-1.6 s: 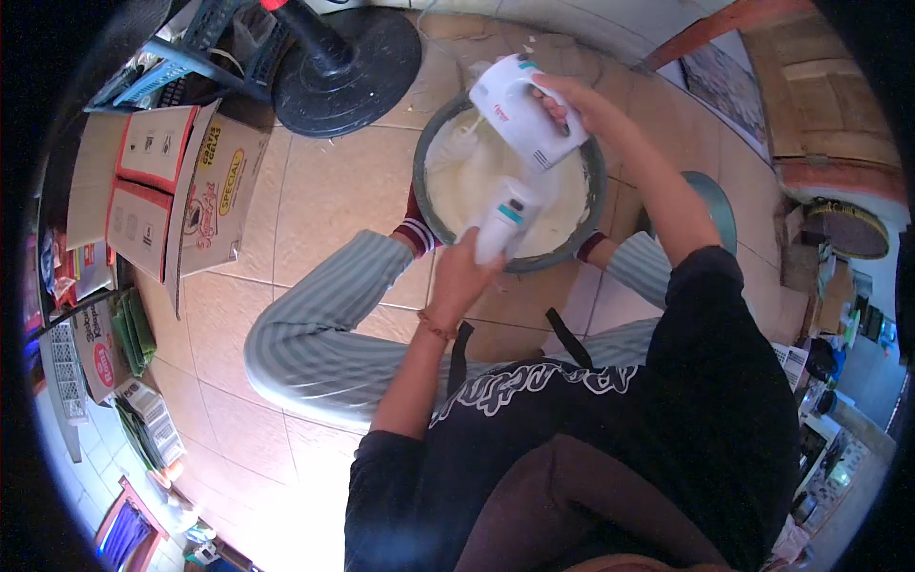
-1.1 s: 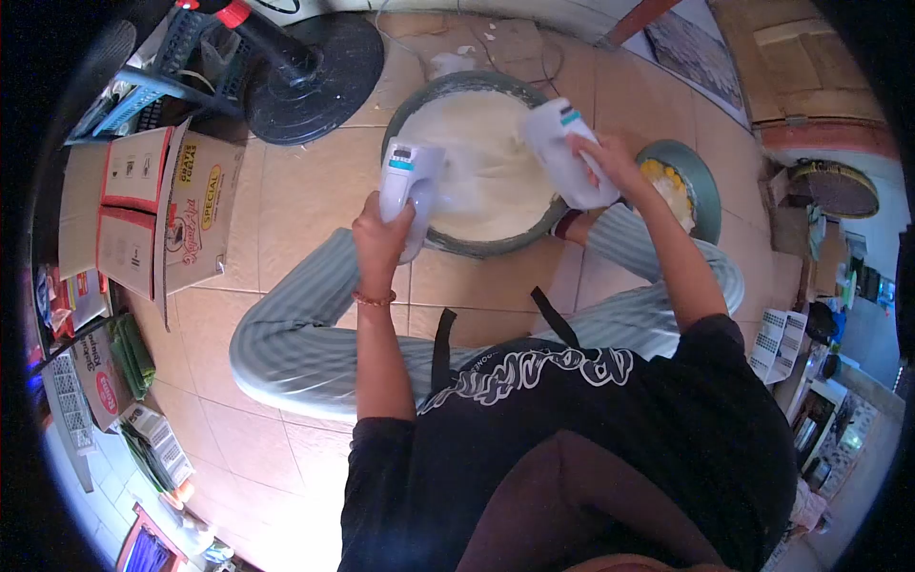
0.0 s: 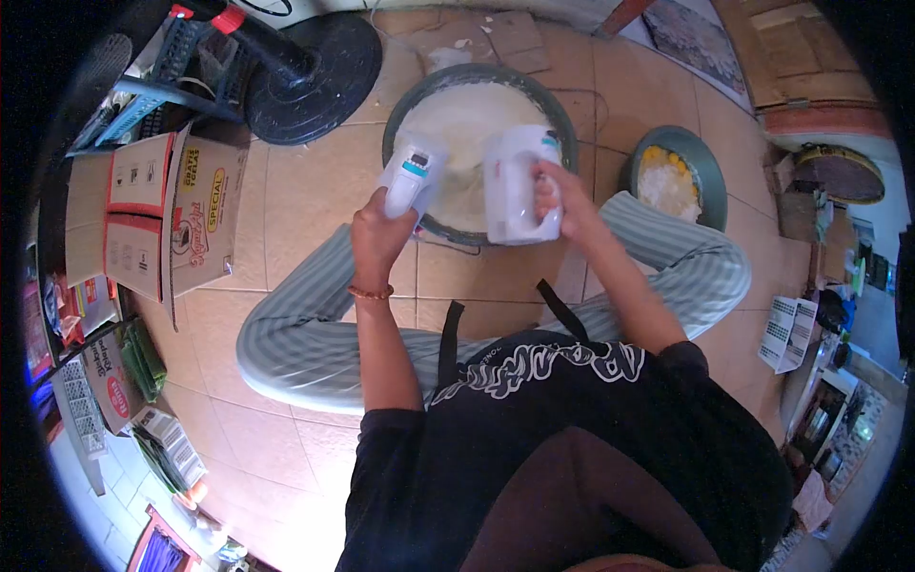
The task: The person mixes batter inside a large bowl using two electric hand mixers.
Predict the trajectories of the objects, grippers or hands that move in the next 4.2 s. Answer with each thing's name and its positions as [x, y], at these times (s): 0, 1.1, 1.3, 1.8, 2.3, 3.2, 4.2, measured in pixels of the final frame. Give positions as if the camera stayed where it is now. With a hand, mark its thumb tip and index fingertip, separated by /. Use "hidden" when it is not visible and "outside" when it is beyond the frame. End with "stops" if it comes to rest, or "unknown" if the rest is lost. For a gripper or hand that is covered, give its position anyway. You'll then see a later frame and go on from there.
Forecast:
white electric hand mixer: [410, 180] [515, 219] [516, 216] [514, 215] [458, 191] [404, 184] [440, 200]
white electric hand mixer: [522, 183] [423, 116] [418, 151] [439, 163] [484, 84] [556, 227] [557, 140]
left hand: [411, 208]/[394, 197] [526, 261]/[517, 226] [534, 261]/[518, 226] [534, 259]/[513, 225] [460, 222]/[438, 207] [406, 197]/[390, 197] [435, 237]/[429, 217]
right hand: [545, 164]/[537, 174] [393, 111]/[407, 111] [400, 169]/[410, 162] [409, 176]/[434, 175] [489, 48]/[494, 65] [539, 259]/[556, 248] [578, 118]/[576, 129]

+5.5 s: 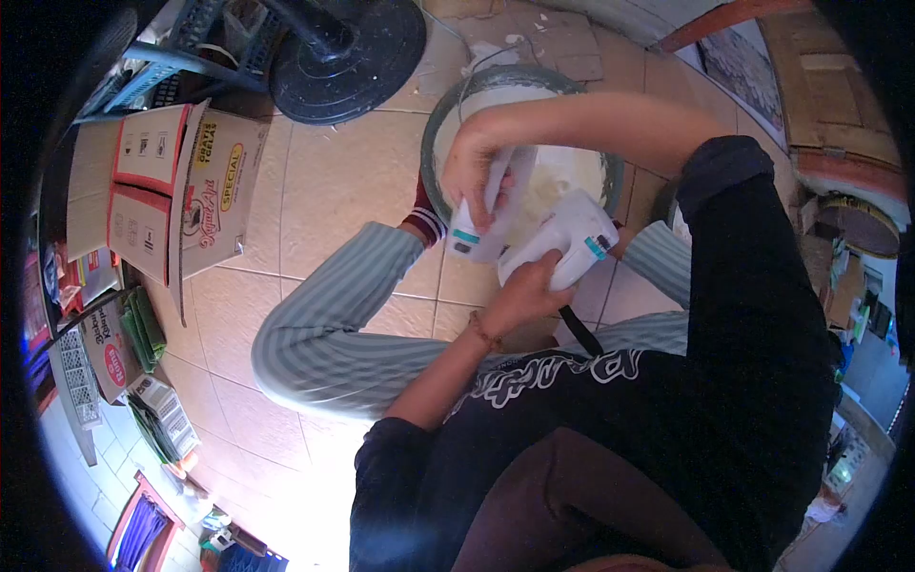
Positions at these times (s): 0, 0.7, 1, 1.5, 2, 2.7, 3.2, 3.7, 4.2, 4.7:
white electric hand mixer: [560, 240] [523, 225] [480, 207] [449, 193] [451, 192] [473, 210] [539, 234] [549, 237] [552, 236] [537, 234]
white electric hand mixer: [489, 200] [526, 102] [588, 112] [616, 225] [534, 271] [617, 186] [565, 92] [481, 111] [480, 187] [491, 130]
left hand: [570, 291]/[561, 259] [532, 265]/[511, 237] [483, 232]/[460, 219] [454, 211]/[432, 209] [455, 209]/[432, 205] [470, 244]/[456, 224] [534, 278]/[529, 244] [554, 287]/[545, 247] [558, 287]/[551, 245] [549, 277]/[531, 240]
right hand: [492, 237]/[497, 217] [530, 63]/[536, 83] [605, 83]/[606, 100] [606, 229]/[617, 238] [518, 278]/[535, 296] [639, 169]/[636, 179] [572, 56]/[577, 77] [449, 100]/[472, 102] [470, 217]/[481, 201] [470, 104]/[486, 117]

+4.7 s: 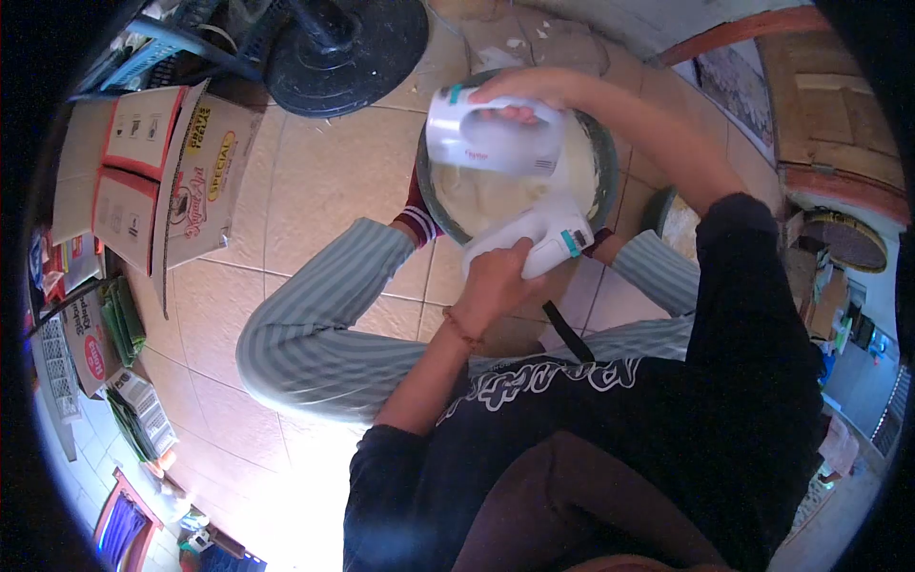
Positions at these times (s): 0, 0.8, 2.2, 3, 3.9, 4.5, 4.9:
white electric hand mixer: [533, 237] [453, 191] [486, 222] [541, 243] [537, 242] [478, 207] [449, 193]
white electric hand mixer: [493, 132] [616, 178] [614, 168] [489, 112] [484, 152] [578, 111] [617, 194]
left hand: [543, 281]/[527, 243] [452, 220]/[430, 207] [479, 258]/[470, 236] [541, 283]/[537, 255] [540, 287]/[534, 257] [470, 238]/[453, 214] [449, 216]/[430, 206]
right hand: [474, 104]/[489, 118] [614, 168]/[620, 183] [639, 150]/[633, 162] [452, 96]/[483, 105] [452, 139]/[475, 147] [599, 82]/[598, 102] [621, 187]/[626, 205]

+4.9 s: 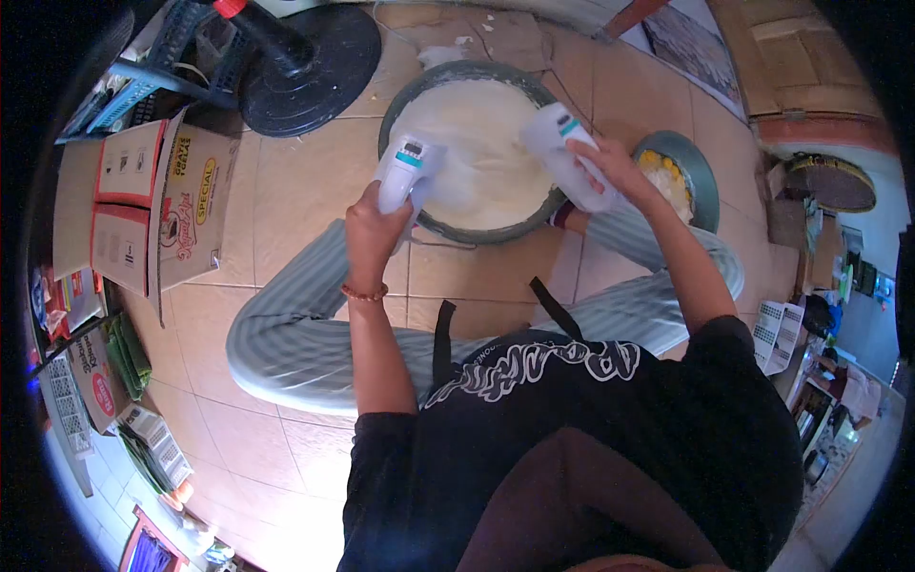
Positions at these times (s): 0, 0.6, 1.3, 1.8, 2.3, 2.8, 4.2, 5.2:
white electric hand mixer: [405, 177] [404, 177] [434, 200] [497, 219] [506, 216] [510, 209] [412, 174] [414, 176]
white electric hand mixer: [569, 154] [498, 240] [559, 141] [486, 70] [419, 115] [433, 177] [568, 158] [513, 194]
left hand: [408, 198]/[390, 192] [407, 193]/[390, 190] [432, 235]/[426, 216] [496, 261]/[490, 231] [515, 257]/[505, 232] [521, 252]/[509, 225] [418, 202]/[399, 194] [416, 205]/[398, 197]
right hand: [571, 146]/[581, 164] [483, 252]/[499, 257] [579, 122]/[577, 133] [473, 32]/[488, 54] [383, 110]/[410, 110] [416, 206]/[434, 191] [559, 152]/[570, 167] [533, 175]/[525, 190]

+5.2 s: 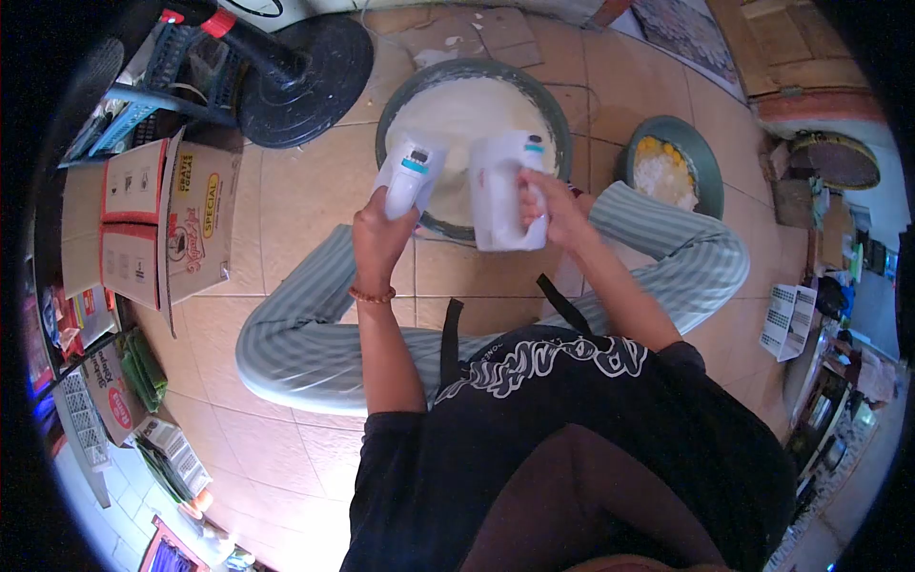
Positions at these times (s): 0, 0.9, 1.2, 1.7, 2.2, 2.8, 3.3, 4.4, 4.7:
white electric hand mixer: [409, 177] [494, 211] [502, 212] [505, 213] [504, 210] [475, 204] [414, 183] [407, 178] [423, 186]
white electric hand mixer: [509, 189] [487, 74] [430, 89] [408, 150] [430, 176] [463, 88] [551, 118] [502, 193] [544, 155]
left hand: [413, 206]/[395, 199] [491, 253]/[487, 227] [505, 252]/[500, 228] [516, 255]/[504, 232] [517, 251]/[505, 229] [484, 241]/[459, 214] [418, 207]/[398, 199] [407, 201]/[392, 197] [419, 221]/[406, 207]
right hand: [527, 169]/[521, 184] [482, 49]/[492, 66] [400, 75]/[429, 87] [381, 166]/[400, 156] [412, 201]/[429, 186] [456, 53]/[464, 70] [551, 102]/[563, 116] [518, 168]/[511, 187] [563, 134]/[561, 146]

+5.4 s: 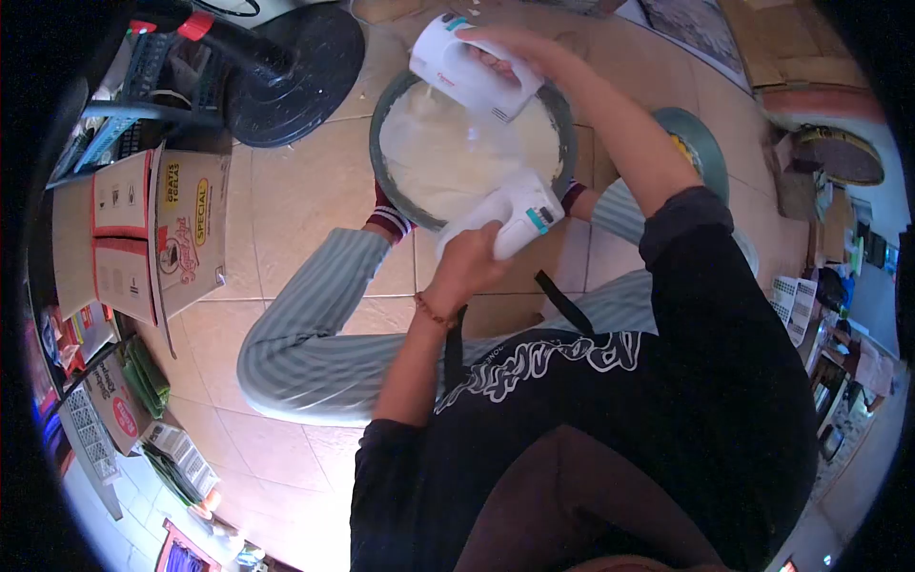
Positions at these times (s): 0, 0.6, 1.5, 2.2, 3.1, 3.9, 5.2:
white electric hand mixer: [508, 214] [521, 207] [511, 204] [416, 186] [399, 179] [440, 202] [519, 207]
white electric hand mixer: [473, 69] [410, 137] [421, 139] [536, 88] [500, 243] [551, 137] [413, 160]
left hand: [508, 258]/[499, 227] [531, 255]/[510, 224] [530, 249]/[502, 217] [426, 213]/[401, 200] [406, 198]/[386, 193] [440, 239]/[431, 221] [528, 262]/[511, 224]
right hand: [449, 35]/[467, 55] [376, 147]/[401, 139] [388, 141]/[411, 140] [540, 62]/[550, 80] [478, 260]/[504, 278] [569, 113]/[567, 126] [392, 188]/[406, 174]

